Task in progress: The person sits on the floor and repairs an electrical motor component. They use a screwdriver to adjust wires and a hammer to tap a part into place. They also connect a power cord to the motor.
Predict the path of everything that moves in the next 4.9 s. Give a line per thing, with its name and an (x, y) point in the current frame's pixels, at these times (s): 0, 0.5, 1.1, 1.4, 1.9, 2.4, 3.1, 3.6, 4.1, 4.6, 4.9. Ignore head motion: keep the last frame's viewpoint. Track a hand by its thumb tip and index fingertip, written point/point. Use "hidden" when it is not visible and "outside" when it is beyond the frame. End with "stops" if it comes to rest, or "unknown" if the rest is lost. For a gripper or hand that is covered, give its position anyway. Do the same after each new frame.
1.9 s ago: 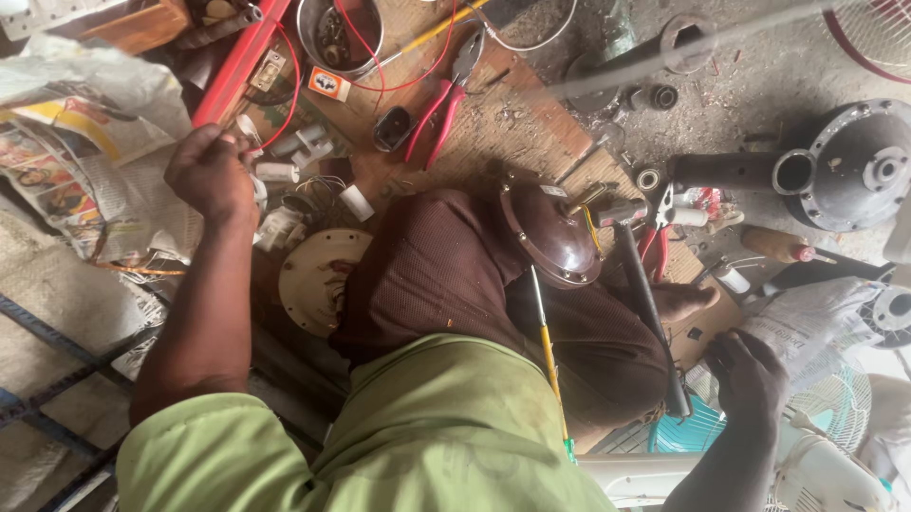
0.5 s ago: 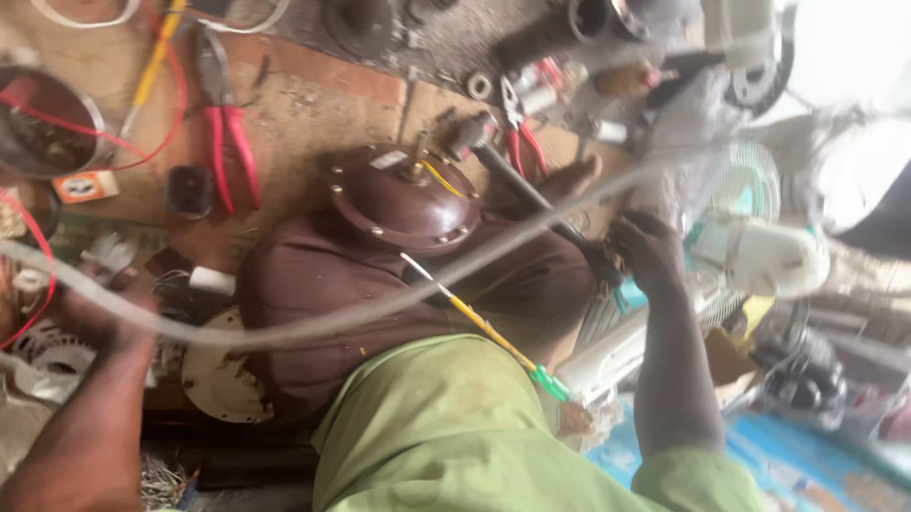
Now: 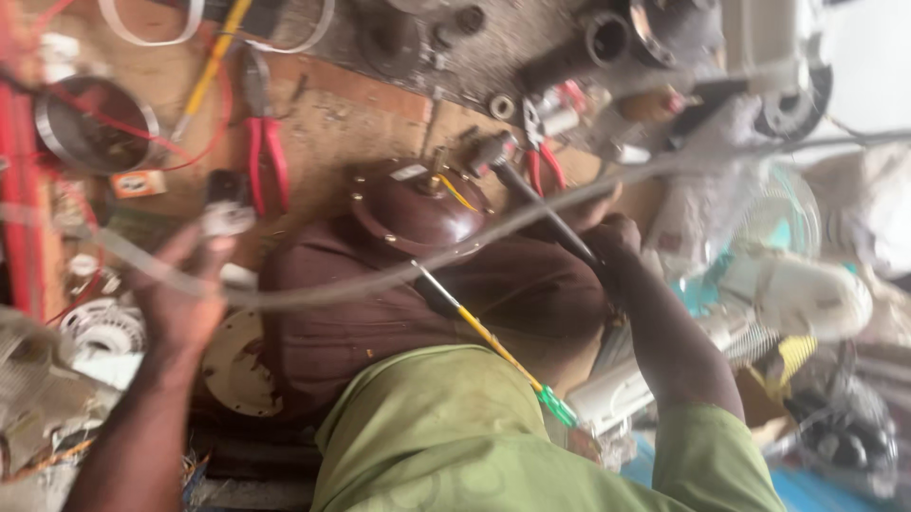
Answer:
white plastic connector bracket: (225, 219) (428, 189) (443, 190) (444, 193) (447, 177) (443, 178) (445, 173) (455, 170) stops
small yellow screwdriver: hidden hidden hidden hidden hidden hidden hidden (562, 195) (482, 194) stops
round brown fan motor: (421, 208) (421, 208) (421, 208) (421, 208) (441, 218) (438, 217) stops
left hand: (230, 240)/(225, 221) (425, 193)/(424, 168) (442, 209)/(433, 183) (448, 213)/(437, 180) (428, 178)/(425, 147) (427, 170)/(432, 145) (466, 188)/(439, 169) (450, 181)/(436, 144) stops
right hand: (582, 231)/(590, 225) (650, 162)/(643, 153) (435, 144)/(441, 135) (443, 141)/(453, 140) (437, 141)/(448, 138) (440, 145)/(446, 137) (457, 147)/(453, 127) (584, 189)/(577, 186) (496, 222)/(497, 197) (487, 218)/(487, 202) (493, 209)/(490, 204)

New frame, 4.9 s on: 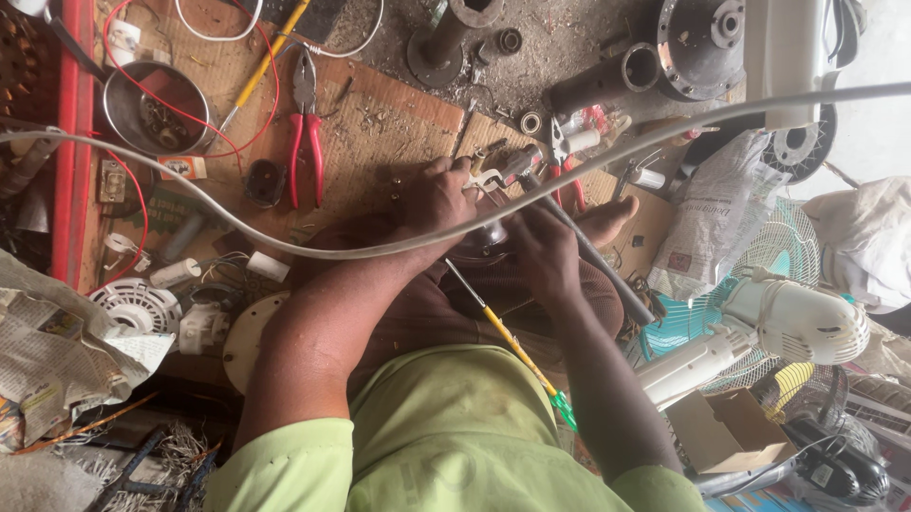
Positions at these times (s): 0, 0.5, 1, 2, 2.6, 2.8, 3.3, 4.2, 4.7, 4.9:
small yellow screwdriver: (503, 206) (507, 207) (510, 205) (548, 188) (499, 166) (501, 164) (506, 159) (519, 215) (507, 214) (505, 213)
left hand: (475, 191)/(462, 158) (477, 189)/(464, 157) (493, 167)/(482, 139) (494, 158)/(491, 148) (493, 157)/(492, 149) (497, 155)/(489, 145) (494, 155)/(487, 146) (483, 192)/(479, 141) stops
right hand: (517, 219)/(513, 214) (514, 213)/(508, 214) (518, 208)/(511, 220) (532, 220)/(542, 201) (487, 185)/(499, 192) (482, 185)/(500, 192) (484, 185)/(487, 168) (525, 229)/(534, 198) (508, 226)/(514, 211) (508, 223)/(513, 209)

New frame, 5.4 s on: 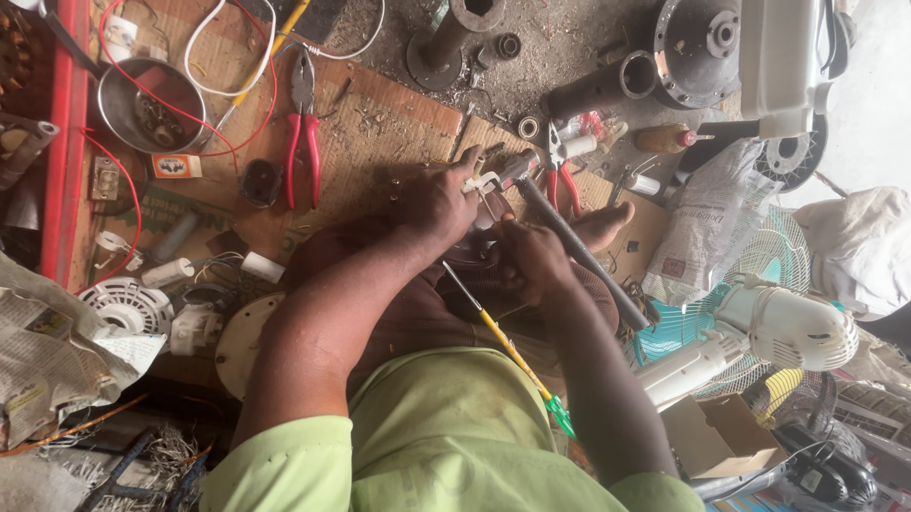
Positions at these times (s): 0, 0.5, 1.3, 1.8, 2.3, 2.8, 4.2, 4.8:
left hand: (475, 193)/(475, 145) (474, 193)/(474, 149) (473, 186)/(475, 147) (475, 189)/(472, 144) (472, 191)/(472, 151) (474, 195)/(471, 151) (474, 193)/(468, 159) (470, 196)/(463, 163)
right hand: (509, 218)/(496, 232) (504, 217)/(507, 204) (509, 207)/(511, 204) (507, 205)/(507, 195) (497, 216)/(506, 193) (506, 212)/(504, 211) (502, 202)/(494, 209) (510, 243)/(502, 230)

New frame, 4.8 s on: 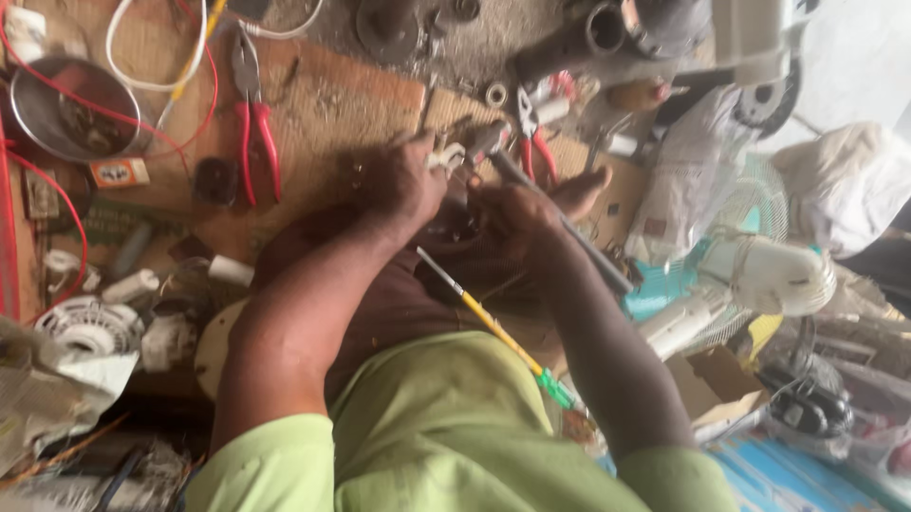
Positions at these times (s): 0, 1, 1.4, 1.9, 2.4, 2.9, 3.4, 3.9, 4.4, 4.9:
small yellow screwdriver: (475, 199) (475, 183) (457, 180) (458, 175) (458, 175) (471, 187) (536, 181) (603, 174) (605, 174) (580, 178)
white cylindrical capacitor with wires: (231, 270) (231, 270) (231, 270) (231, 270) (231, 270) (231, 270) (231, 270) (231, 270) (234, 275) (271, 278)
round brown fan motor: (441, 203) (442, 205) (442, 206) (439, 200) (441, 203) (444, 202) (426, 192) stops
left hand: (442, 171)/(431, 135) (432, 168)/(428, 130) (432, 172)/(430, 137) (433, 163)/(429, 128) (434, 166)/(430, 128) (435, 164)/(433, 129) (375, 143)/(366, 120) (164, 250)/(158, 250) (231, 244)/(206, 243) (268, 282)/(260, 227)
right hand: (488, 215)/(478, 202) (458, 195)/(466, 178) (464, 189)/(464, 178) (467, 193)/(468, 178) (474, 187)/(466, 183) (475, 178)/(480, 150) (503, 206)/(509, 175) (572, 179)/(574, 179) (578, 181)/(583, 173) (540, 194)/(537, 199)

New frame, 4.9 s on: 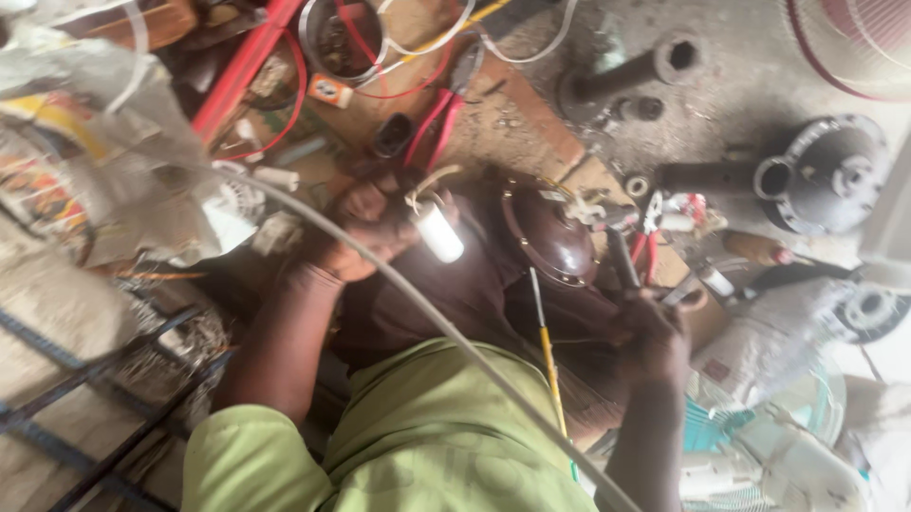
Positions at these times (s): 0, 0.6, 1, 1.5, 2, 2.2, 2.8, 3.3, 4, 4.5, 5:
small yellow screwdriver: (679, 296) (557, 301) (597, 344) (630, 253) (602, 214) (597, 211) (602, 208) (602, 208) (617, 208) (627, 209) (629, 210)
white cylindrical capacitor with wires: (437, 233) (528, 302) (559, 347) (526, 233) (477, 175) (506, 187) (547, 198) (552, 194) (576, 201) stops
round brown fan motor: (549, 232) (549, 232) (549, 232) (549, 232) (540, 238) (541, 239) (552, 245) (551, 245) (561, 249) (569, 248) (569, 246)
left hand: (411, 236)/(431, 192) (508, 262)/(522, 268) (461, 130)/(466, 136) (521, 251)/(520, 229) (469, 187)/(470, 167) (498, 189)/(495, 174) (556, 197)/(541, 198) (558, 194)/(546, 187) (592, 202)/(560, 198) (580, 203)/(568, 195) (553, 223)/(550, 229)
right hand: (634, 291)/(629, 294) (536, 310)/(521, 302) (547, 358)/(544, 334) (573, 264)/(599, 243) (560, 226)/(571, 217) (568, 218)/(572, 211) (574, 205)/(569, 205) (572, 207)/(570, 201) (586, 211)/(583, 210) (597, 210)/(596, 208) (600, 211)/(599, 206)

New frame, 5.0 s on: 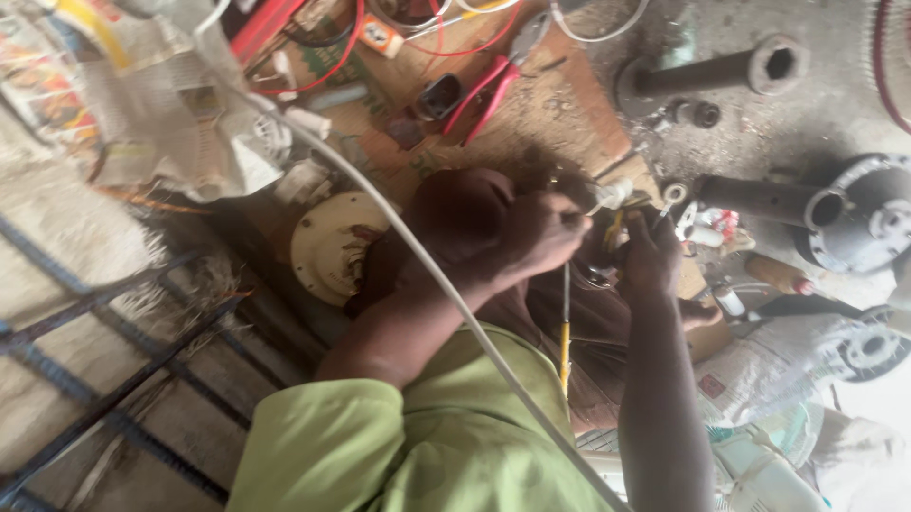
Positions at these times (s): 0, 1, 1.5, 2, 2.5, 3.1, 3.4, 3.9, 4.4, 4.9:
small yellow screwdriver: (662, 218) (656, 250) (622, 238) (654, 237) (642, 242) (633, 255) (629, 261) (621, 272) (613, 283) hidden
small red-handled wire cutters: (685, 228) (685, 228) (685, 228) (685, 228) (685, 228) (685, 228) (685, 228) (680, 243) (735, 276) (639, 267)
left hand: (586, 219)/(581, 224) (553, 195)/(561, 188) (554, 212)/(575, 219) (589, 215)/(593, 204) (594, 234)/(597, 234) (590, 187)/(593, 185) (588, 193)/(593, 194) (600, 189)/(607, 192) (598, 188)/(604, 194) (617, 224)/(615, 216)
right hand: (633, 213)/(631, 208) (620, 234)/(617, 233) (591, 252)/(584, 250) (614, 246)/(611, 242) (601, 243)/(599, 235) (624, 267)/(631, 259) (667, 287)/(663, 285) (653, 236)/(650, 255) (684, 298)/(673, 292) (613, 299)/(601, 283)

